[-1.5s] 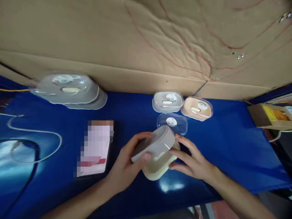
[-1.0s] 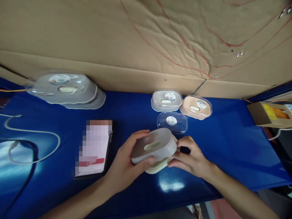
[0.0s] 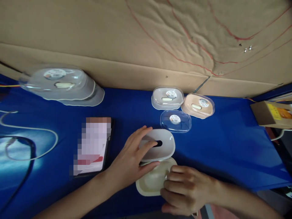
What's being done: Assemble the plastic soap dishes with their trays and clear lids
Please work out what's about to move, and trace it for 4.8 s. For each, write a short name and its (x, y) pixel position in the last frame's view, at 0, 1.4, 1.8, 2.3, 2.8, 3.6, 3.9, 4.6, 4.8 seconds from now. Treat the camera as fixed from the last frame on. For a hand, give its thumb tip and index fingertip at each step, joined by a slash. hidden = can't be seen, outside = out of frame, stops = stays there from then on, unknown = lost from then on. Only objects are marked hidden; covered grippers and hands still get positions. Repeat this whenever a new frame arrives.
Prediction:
grey slotted soap dish tray: (158, 145) (159, 149) (159, 150) (153, 192) (152, 178) (154, 165) (160, 167) (158, 146) (159, 147)
cream soap dish base: (156, 178) (159, 184) (159, 187) (159, 187) (159, 187) (158, 166) (161, 168) (158, 147) (159, 149)
clear lid with sticker: (176, 121) (176, 121) (176, 121) (176, 121) (176, 121) (176, 121) (165, 121) (156, 143) (157, 145)
left hand: (156, 160)/(157, 145) (140, 144)/(147, 137) (136, 144)/(143, 136) (141, 143)/(149, 139) (145, 144)/(152, 144) (157, 163)/(159, 148) (158, 191)/(166, 153) (157, 160)/(146, 129) (157, 162)/(148, 129)
right hand: (162, 211)/(165, 196) outside/(161, 197) (169, 168)/(162, 165) (169, 216)/(159, 213) (164, 191)/(159, 190) (168, 189)/(164, 170) (176, 139)/(170, 126) (171, 160)/(169, 143) (166, 163)/(164, 146)

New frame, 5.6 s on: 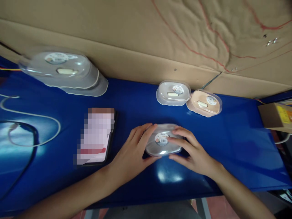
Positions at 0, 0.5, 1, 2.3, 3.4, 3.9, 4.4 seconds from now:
grey slotted soap dish tray: (164, 141) (147, 118) (138, 113) stops
clear lid with sticker: (164, 139) (147, 117) (137, 111) stops
grey slotted soap dish tray: (173, 94) (172, 94) (177, 129) (176, 153) (186, 136) (180, 130) (180, 130)
cream soap dish base: (173, 96) (171, 96) (177, 130) (176, 153) (173, 163) (175, 168) (171, 163)
clear lid with sticker: (174, 91) (173, 91) (178, 126) (177, 114) (179, 108) stops
left hand: (158, 153)/(158, 126) (141, 134)/(152, 121) (144, 133)/(145, 114) (159, 164)/(167, 144) (156, 170)/(168, 153) (162, 170)/(162, 162) (153, 145)/(154, 151)
right hand: (171, 156)/(168, 140) (176, 113)/(174, 95) (176, 140)/(178, 127) (183, 132)/(179, 115) (187, 151)/(184, 130) (182, 169)/(178, 146) (169, 180)/(161, 172)

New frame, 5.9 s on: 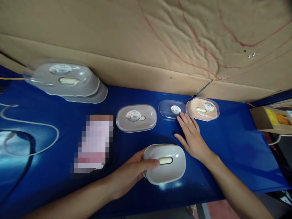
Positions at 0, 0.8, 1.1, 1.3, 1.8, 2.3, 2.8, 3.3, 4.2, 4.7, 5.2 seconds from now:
grey slotted soap dish tray: (164, 164) (160, 157) (160, 156) (163, 153) (170, 114) (172, 109) stops
cream soap dish base: (164, 163) (160, 157) (160, 156) (162, 153) (170, 115) (171, 110) stops
clear lid with sticker: (172, 110) (164, 155) (164, 154) (165, 150) (172, 112) (173, 107) stops
peach slotted soap dish tray: (203, 109) (203, 109) (203, 109) (203, 109) (203, 109) (202, 112) (173, 156) (168, 158) (166, 154) (197, 133) (196, 130)
cream soap dish base: (201, 110) (201, 110) (201, 110) (201, 110) (202, 112) (202, 114) (173, 155) (168, 156) (167, 154) (166, 157) (165, 153)
clear lid with sticker: (205, 107) (205, 107) (205, 107) (205, 107) (205, 107) (205, 110) (175, 154) (204, 116) (201, 109) stops
left hand: (162, 160)/(166, 150) (151, 141)/(162, 141) (153, 144)/(161, 141) (150, 139)/(161, 142) (147, 136)/(152, 133) (152, 142)/(157, 142) (154, 144)/(172, 146) (152, 140)/(167, 141) (150, 139)/(164, 140) (153, 142)/(165, 144) (157, 150)/(158, 137)
right hand: (177, 134)/(177, 117) (173, 177)/(168, 150) (172, 179)/(165, 151) (173, 172)/(168, 146) (176, 128)/(175, 109) (199, 123)/(206, 102) (174, 182)/(176, 135) (198, 126)/(208, 108) (169, 175)/(163, 144) (196, 144)/(194, 127) (184, 159)/(179, 141)

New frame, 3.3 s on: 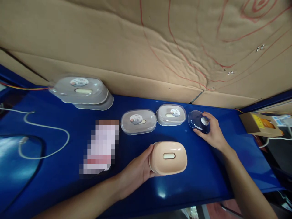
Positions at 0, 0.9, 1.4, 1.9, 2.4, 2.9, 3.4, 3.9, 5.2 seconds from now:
peach slotted soap dish tray: (169, 158) (167, 154) (194, 136) (192, 133) (192, 133) (192, 133) (192, 133) (171, 155) (161, 157)
cream soap dish base: (168, 158) (167, 155) (167, 157) (167, 153) (163, 153) (168, 159) (160, 153) (156, 157) (161, 156)
clear lid with sticker: (199, 121) (196, 115) (196, 115) (196, 115) (196, 115) (196, 115) (196, 115) (196, 115) (195, 131)
left hand: (154, 143)/(167, 144) (152, 142)/(165, 144) (154, 145)/(165, 147) (158, 151)/(159, 141) (155, 154)/(156, 138) (141, 134)/(150, 133) (149, 141)/(161, 144) (151, 142)/(165, 142) (152, 142)/(163, 146)
right hand: (194, 130)/(203, 114) (170, 176)/(164, 146) (193, 147)/(191, 131) (183, 161)/(178, 143) (169, 172)/(163, 158) (175, 179)/(173, 170) (181, 159)/(179, 141) (171, 175)/(166, 162) (195, 141)/(194, 126)

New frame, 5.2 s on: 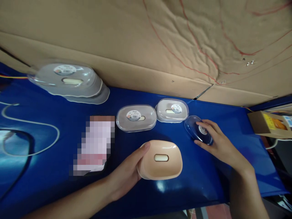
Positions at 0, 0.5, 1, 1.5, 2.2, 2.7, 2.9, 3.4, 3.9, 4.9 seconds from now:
grey slotted soap dish tray: (136, 119) (136, 119) (136, 119) (136, 119) (136, 119) (136, 119) (136, 119) (136, 119) (136, 119) (150, 138)
clear lid with sticker: (136, 117) (136, 117) (136, 117) (136, 117) (136, 117) (136, 117) (136, 117) (136, 117) (136, 117) (150, 137)
peach slotted soap dish tray: (161, 160) (161, 164) (161, 162) (161, 160) (160, 158) (159, 157) (158, 156) (163, 155) (206, 113) (201, 115)
cream soap dish base: (161, 159) (162, 163) (162, 161) (162, 160) (161, 158) (160, 157) (160, 157) (164, 155) (204, 115) (200, 116)
clear lid with sticker: (198, 130) (166, 164) (165, 163) (165, 162) (163, 164) (162, 161) (162, 161) (168, 160) (209, 112) (204, 113)
left hand: (151, 141)/(163, 145) (154, 143)/(169, 149) (152, 141)/(166, 144) (151, 139)/(166, 143) (163, 173)/(174, 143) (160, 172)/(170, 141) (161, 171)/(169, 139) (155, 181)/(165, 139) (160, 164)/(163, 153) (150, 148)/(153, 138)
right hand: (198, 140)/(198, 124) (176, 182)/(167, 162) (173, 177)/(165, 165) (166, 183)/(160, 168) (168, 171)/(157, 183) (167, 172)/(153, 181) (167, 178)/(159, 176) (184, 166)/(176, 137) (223, 113)/(215, 112) (218, 120)/(225, 107)

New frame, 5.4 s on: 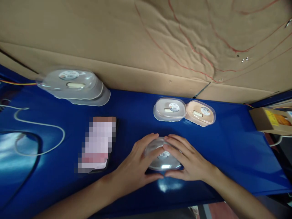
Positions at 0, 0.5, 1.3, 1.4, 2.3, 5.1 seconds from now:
grey slotted soap dish tray: (163, 156) (167, 166) (164, 151) (165, 149) (170, 146) (165, 149)
cream soap dish base: hidden (167, 165) (167, 181) (167, 181) (167, 177) hidden
clear lid with sticker: (163, 153) (182, 133) (177, 125) stops
left hand: (161, 174)/(165, 148) (160, 190)/(160, 143) (161, 168)/(160, 140) (162, 174)/(162, 147) (155, 173)/(160, 178) (151, 130)/(170, 140)
right hand: (165, 177)/(163, 146) (182, 147)/(181, 127) (171, 172)/(168, 156) (172, 168)/(170, 155) (191, 148)/(181, 147) (173, 164)/(163, 157)

